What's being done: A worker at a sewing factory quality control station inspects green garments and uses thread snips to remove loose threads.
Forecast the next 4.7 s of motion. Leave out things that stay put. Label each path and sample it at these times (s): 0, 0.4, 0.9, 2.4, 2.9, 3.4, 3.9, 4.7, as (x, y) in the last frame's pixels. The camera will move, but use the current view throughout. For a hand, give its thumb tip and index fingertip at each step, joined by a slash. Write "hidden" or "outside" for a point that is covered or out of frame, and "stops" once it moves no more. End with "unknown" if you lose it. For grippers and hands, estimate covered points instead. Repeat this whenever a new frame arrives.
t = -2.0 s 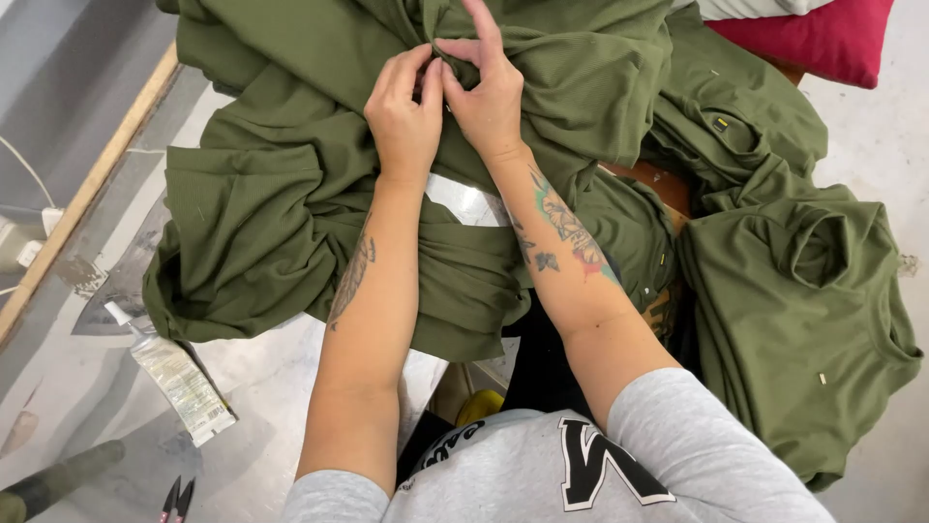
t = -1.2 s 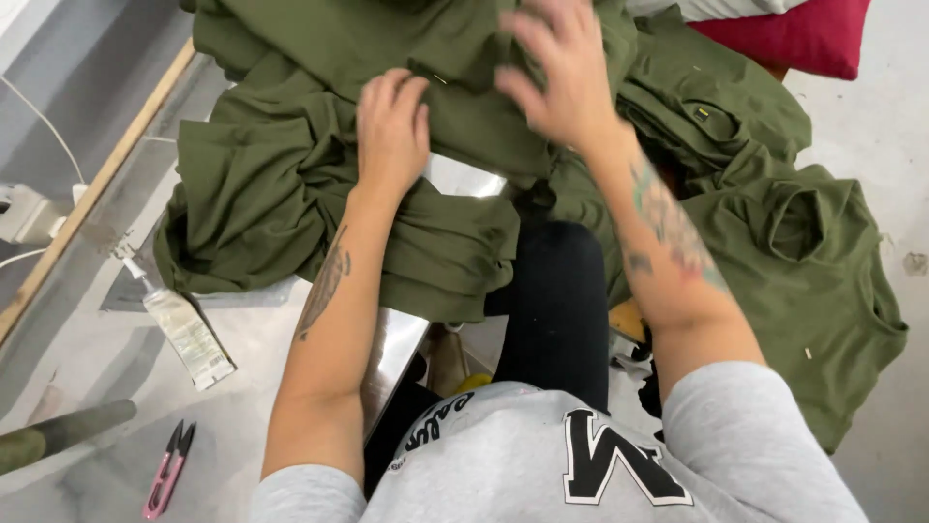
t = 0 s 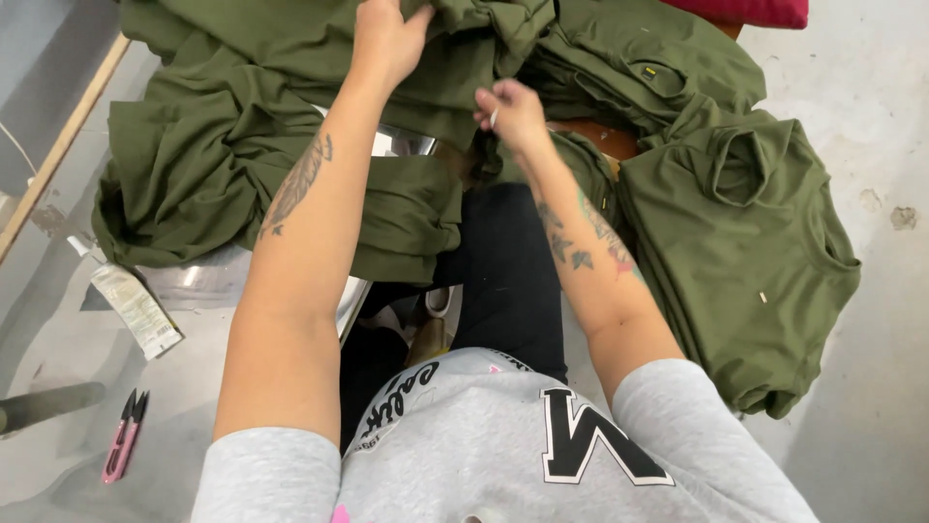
olive green shirt with small sticker: (319, 36) (324, 29) (319, 26) (340, 4) outside outside (353, 48) (353, 48)
left hand: (433, 11)/outside (435, 20)/(433, 1) (425, 33)/(426, 20) (458, 77)/(470, 12) (443, 14)/(443, 9) (457, 44)/(457, 35) (236, 148)/(194, 120) (180, 302)/(165, 279)
right hand: (475, 84)/(489, 97) (472, 73)/(487, 72) (473, 113)/(478, 117) (484, 19)/(482, 12) (493, 52)/(498, 70) (498, 58)/(507, 61) (435, 150)/(452, 121) (273, 226)/(265, 210)

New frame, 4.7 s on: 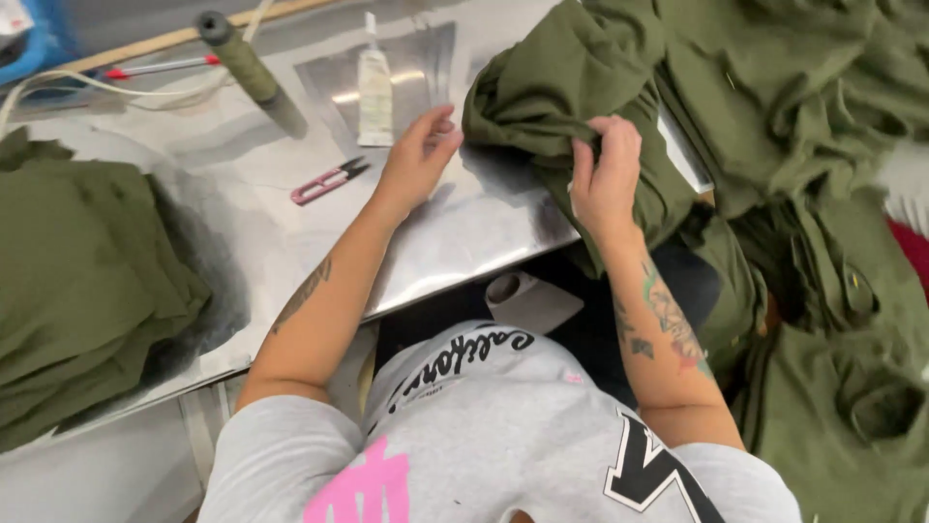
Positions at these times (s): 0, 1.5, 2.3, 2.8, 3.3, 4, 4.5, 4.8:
crumpled olive green shirt: (581, 102) (688, 168) (619, 189) (628, 193) (638, 185) (638, 194) (646, 189) (645, 192)
left hand: (454, 134)/(449, 110) (607, 62)/(608, 74) (541, 147)/(536, 141) (544, 156)/(538, 151) (547, 158)/(542, 152) (547, 163)/(540, 157) (553, 163)/(546, 157) (555, 163)/(549, 158)
right hand: (582, 145)/(588, 130) (651, 168)/(693, 149) (768, 206)/(786, 204) (639, 329)/(663, 306) (638, 329)/(667, 308) (634, 331)/(666, 311) (640, 331)/(672, 309) (648, 325)/(672, 311)

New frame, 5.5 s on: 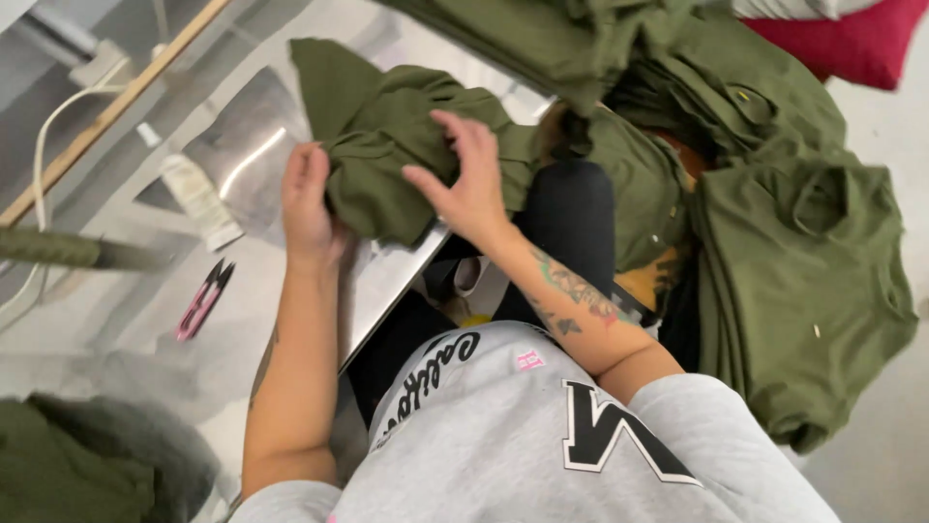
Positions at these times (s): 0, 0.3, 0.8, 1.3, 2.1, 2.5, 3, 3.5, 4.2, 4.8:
crumpled olive green shirt: (399, 145) (374, 161) (393, 150) (361, 136) (407, 133) (393, 144) (403, 140) stops
pink thread snips: (203, 301) (203, 301) (203, 301) (203, 301) (203, 301) (203, 301) (212, 284) (349, 238) (354, 243) (367, 233)
left hand: (317, 147)/(329, 151) (306, 160)/(320, 166) (329, 158)/(327, 152) (536, 61)/(515, 75) (400, 191)/(391, 176) (377, 199)/(371, 191) (218, 285)/(203, 275) (376, 232)/(372, 224) (385, 239)/(369, 224) (369, 240)/(370, 216)
right hand: (405, 172)/(438, 110) (406, 142)/(403, 138) (394, 163)/(395, 177) (421, 176)/(410, 180) (419, 179)/(409, 178) (388, 192)/(384, 184) (377, 203)/(372, 197) (385, 225)/(381, 218) stops

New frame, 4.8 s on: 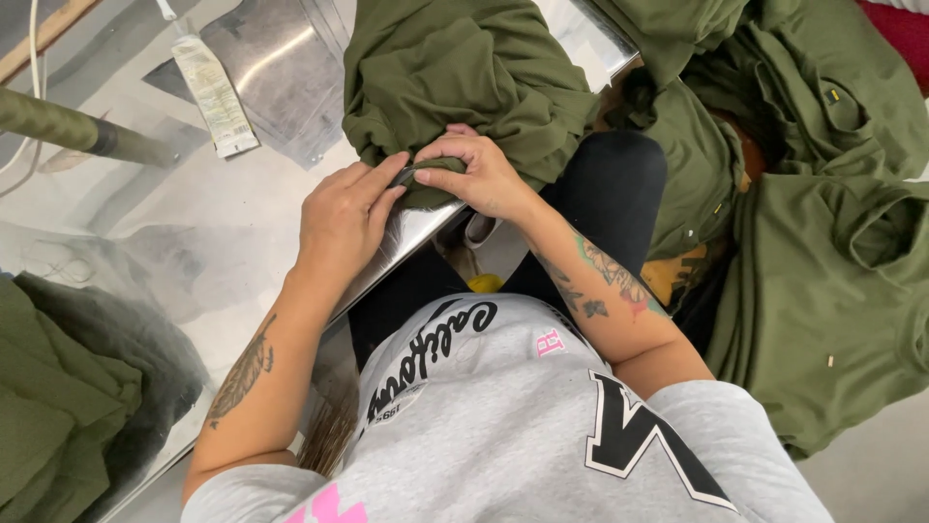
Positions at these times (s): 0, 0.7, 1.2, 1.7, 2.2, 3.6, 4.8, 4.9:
crumpled olive green shirt: (457, 80) (458, 74) (458, 75) (475, 74) (479, 78) (471, 93) (457, 97) (457, 97)
pink thread snips: (398, 179) (403, 176) (403, 177) (411, 180) (380, 184) (379, 190) (268, 154) (278, 156)
navy blue garment with hang tag: hidden hidden hidden hidden (921, 169) (759, 164) (772, 170) (783, 174)
left hand: (398, 186)/(404, 160) (403, 185)/(412, 161) (404, 185)/(412, 160) (414, 188)/(421, 160) (390, 184)/(385, 176) (386, 183)/(382, 173) (285, 126)/(279, 116) (293, 127)/(290, 118)
right hand: (417, 173)/(413, 164) (418, 176)/(414, 167) (418, 179)/(414, 169) (417, 180)/(412, 164) (415, 179)/(410, 165) (755, 147)/(766, 125) (851, 202)/(886, 185) (862, 205)/(895, 195)

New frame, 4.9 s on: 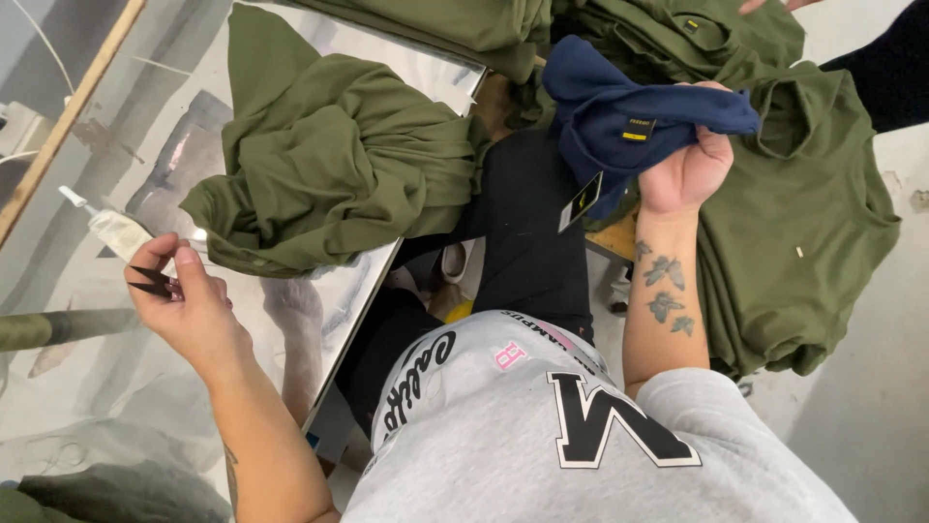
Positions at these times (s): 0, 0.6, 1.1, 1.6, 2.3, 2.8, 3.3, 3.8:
pink thread snips: (163, 286) (180, 281) (182, 285) (188, 281) (186, 296) (198, 285) (183, 301) (191, 294)
navy blue garment with hang tag: (631, 116) (658, 100) (674, 94) (672, 141) (657, 160) (652, 165) stops
left hand: (182, 254)/(176, 248) (203, 251)/(201, 245) (206, 255)/(201, 250) (213, 254)/(210, 249) (213, 261)/(207, 257) (225, 259)/(221, 253) (202, 269)/(203, 265) (212, 263)/(204, 263)
right hand: (706, 114)/(725, 95) (713, 114)/(717, 77) (772, 98)/(770, 63) (810, 125)/(811, 101) (659, 164)/(674, 177) (674, 181)/(729, 179) (766, 178)/(749, 158) (766, 175)/(756, 153)

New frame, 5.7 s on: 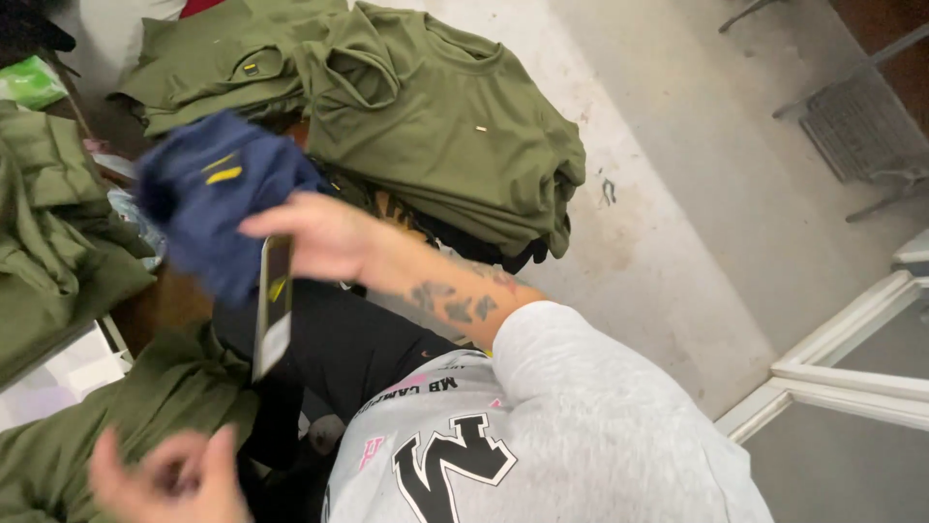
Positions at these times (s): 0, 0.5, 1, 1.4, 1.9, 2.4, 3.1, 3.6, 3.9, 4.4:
pink thread snips: (177, 477) (226, 457) (265, 441) (290, 431) (185, 504) (241, 450) (262, 448) (237, 458) (248, 457) (268, 455)
navy blue garment with hang tag: (225, 196) (273, 391) (315, 378) (315, 388) (302, 397) (307, 366) (319, 387) (439, 47) hidden hidden
left hand: (243, 412)/(130, 402) (225, 402)/(230, 398) (276, 442)/(255, 426) (321, 411)/(315, 384) (197, 455)/(191, 445) (262, 423)/(247, 412) (284, 417)/(285, 418) (258, 423)/(262, 414) unknown
right hand: (253, 227)/(227, 225) (336, 365)/(326, 350) (361, 306)/(333, 251) (349, 416)/(298, 371) (302, 373)/(291, 363) (318, 326)/(312, 321) (331, 379)/(324, 358) (413, 134)/(396, 134) unknown

